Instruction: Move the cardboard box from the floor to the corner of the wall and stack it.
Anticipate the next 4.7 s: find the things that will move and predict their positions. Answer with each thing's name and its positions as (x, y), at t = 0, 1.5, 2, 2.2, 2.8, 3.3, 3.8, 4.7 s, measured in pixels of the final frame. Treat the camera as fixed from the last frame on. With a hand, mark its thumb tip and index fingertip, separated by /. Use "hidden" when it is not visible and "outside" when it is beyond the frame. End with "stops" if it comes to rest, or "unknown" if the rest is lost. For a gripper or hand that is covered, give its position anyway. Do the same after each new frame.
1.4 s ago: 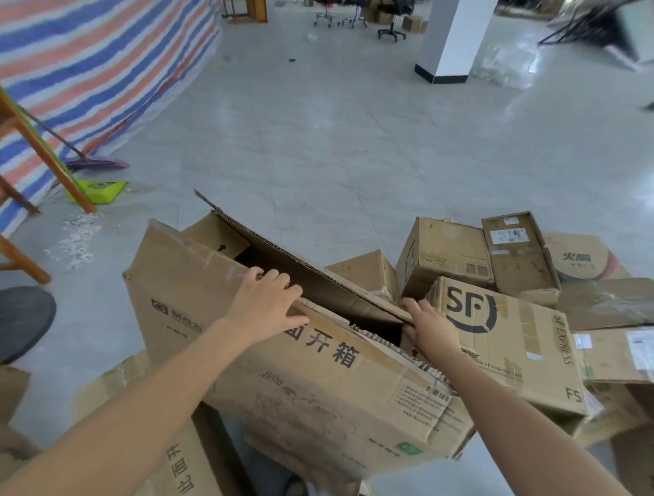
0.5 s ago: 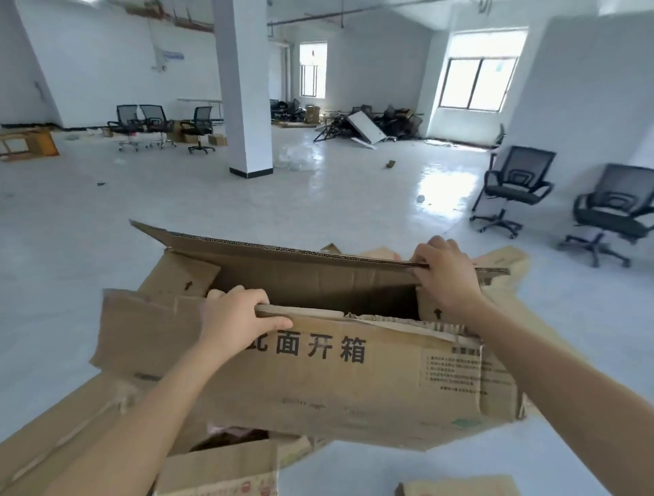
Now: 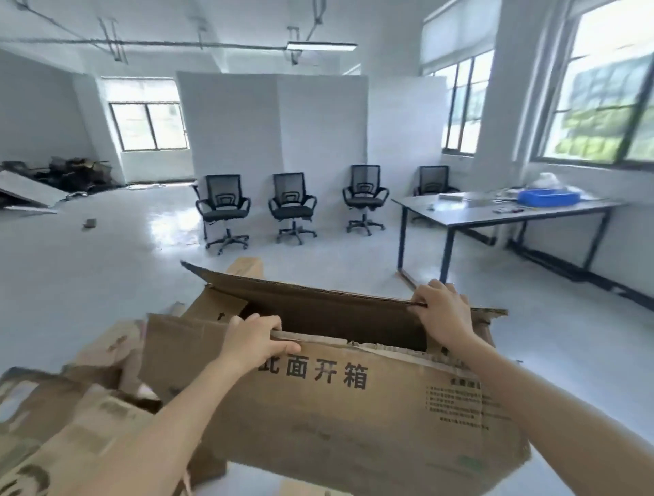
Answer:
long cardboard box with loose flaps: (337, 378) outside outside outside outside outside outside outside
left hand: (303, 338)/(279, 338) outside outside outside outside outside outside outside
right hand: (408, 297)/(411, 298) outside outside outside outside outside outside outside

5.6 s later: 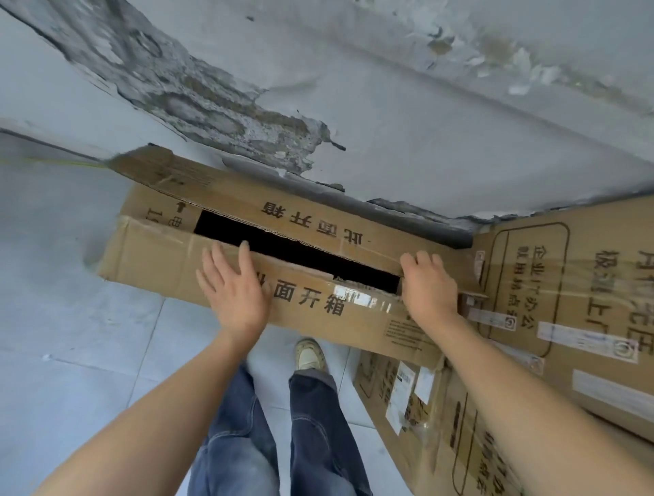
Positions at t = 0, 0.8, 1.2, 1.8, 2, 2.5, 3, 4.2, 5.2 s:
long cardboard box with loose flaps: (291, 261) (300, 263) (281, 290) (281, 290) (281, 290) hidden hidden hidden hidden
left hand: (266, 287)/(242, 253) (192, 319)/(184, 291) outside unknown
right hand: (406, 277)/(404, 261) (352, 339)/(369, 284) (304, 458)/(293, 401) unknown

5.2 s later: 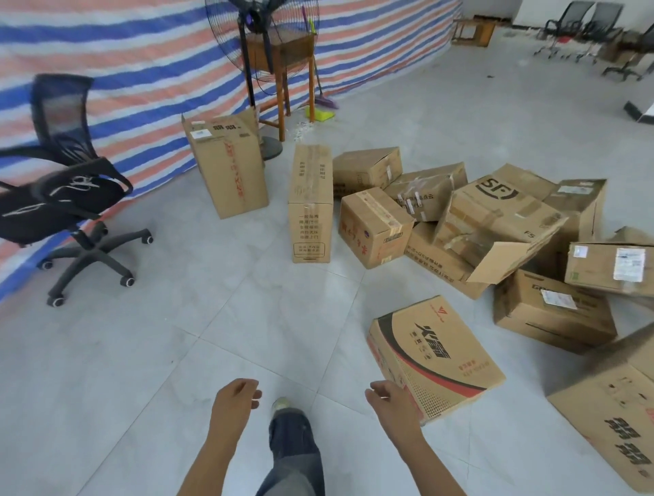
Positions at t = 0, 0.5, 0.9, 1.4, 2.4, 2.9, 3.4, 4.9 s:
left hand: (254, 383)/(260, 387) (261, 272)/(266, 274) (237, 223)/(241, 226) (237, 182)/(240, 186) (235, 133)/(236, 135) (271, 117)/(270, 115) (299, 111)/(296, 109) (311, 150)/(309, 149)
right hand: (365, 391)/(367, 385) (324, 281)/(327, 282) (299, 215)/(300, 218) (286, 172)/(287, 174) (277, 137)/(282, 143) (295, 127)/(299, 133) (290, 135)/(294, 143) (307, 198)/(305, 208)

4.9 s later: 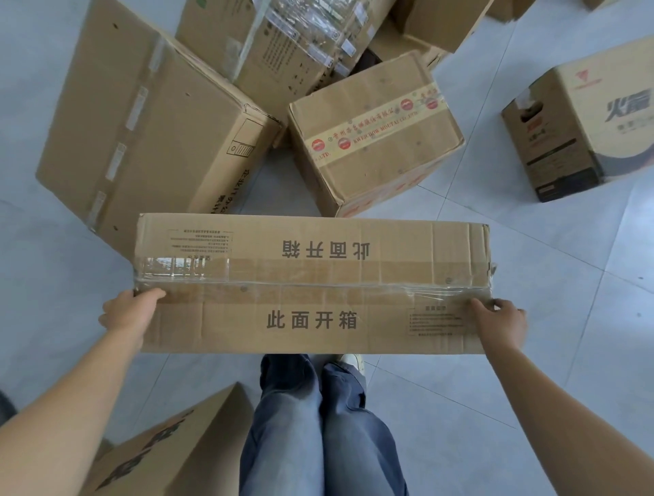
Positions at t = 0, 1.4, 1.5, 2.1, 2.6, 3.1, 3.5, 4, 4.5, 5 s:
long cardboard box sealed with tape: (312, 284) outside outside hidden hidden outside outside outside outside outside
left hand: (159, 288)/(136, 295) outside unknown

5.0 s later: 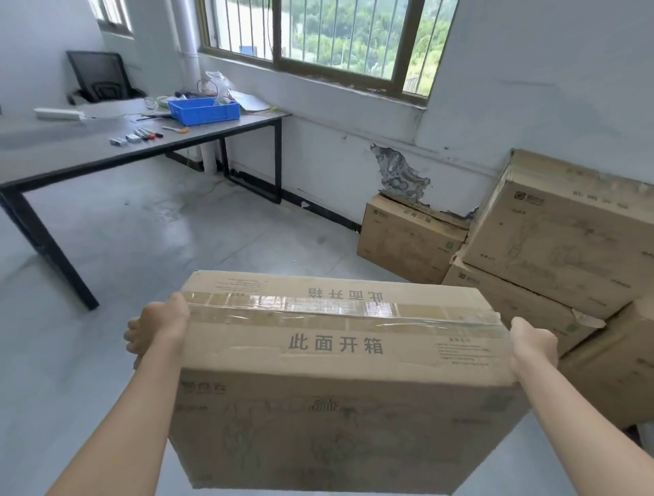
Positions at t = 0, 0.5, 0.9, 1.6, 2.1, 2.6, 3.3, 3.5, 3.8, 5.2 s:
long cardboard box sealed with tape: (342, 373) (346, 248) (344, 201) (374, 177) (397, 186) (402, 216) (404, 223) (402, 224) (405, 222) (438, 192)
left hand: (168, 301)/(161, 317) (233, 220)/(220, 233) (264, 176)/(255, 186) (318, 159)/(310, 167) (357, 177)/(344, 181) (364, 209)/(359, 208) (362, 215)/(354, 218) (358, 218)/(353, 220) (365, 219)/(359, 217) (468, 221)/(468, 226)
right hand: (520, 331)/(515, 340) (461, 247)/(461, 253) (438, 204)/(438, 209) (443, 206)/(444, 207) (447, 221)/(448, 225) (449, 243)/(454, 256) (402, 259)/(407, 243) (404, 262)/(407, 238) (405, 253)/(409, 235) (471, 249)/(473, 257)

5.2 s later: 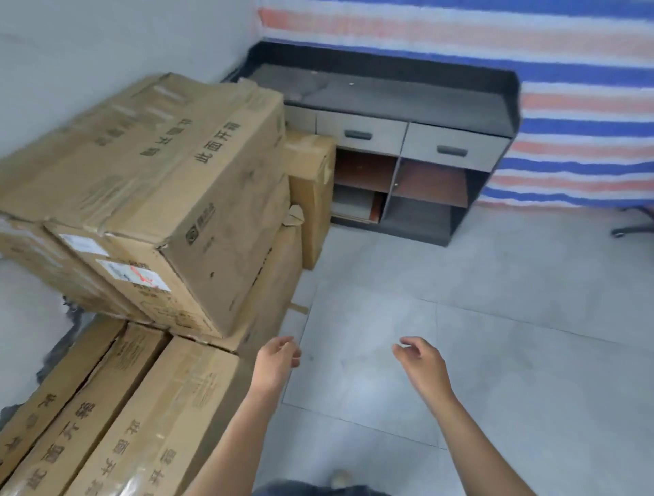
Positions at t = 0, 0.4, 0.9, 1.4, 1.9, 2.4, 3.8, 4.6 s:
left hand: (290, 344)/(296, 343) (459, 315)/(463, 321) (563, 253)/(562, 258) outside/(653, 306) outside outside outside outside
right hand: (393, 347)/(396, 342) (539, 369)/(538, 368) (635, 338)/(636, 347) outside outside outside outside outside

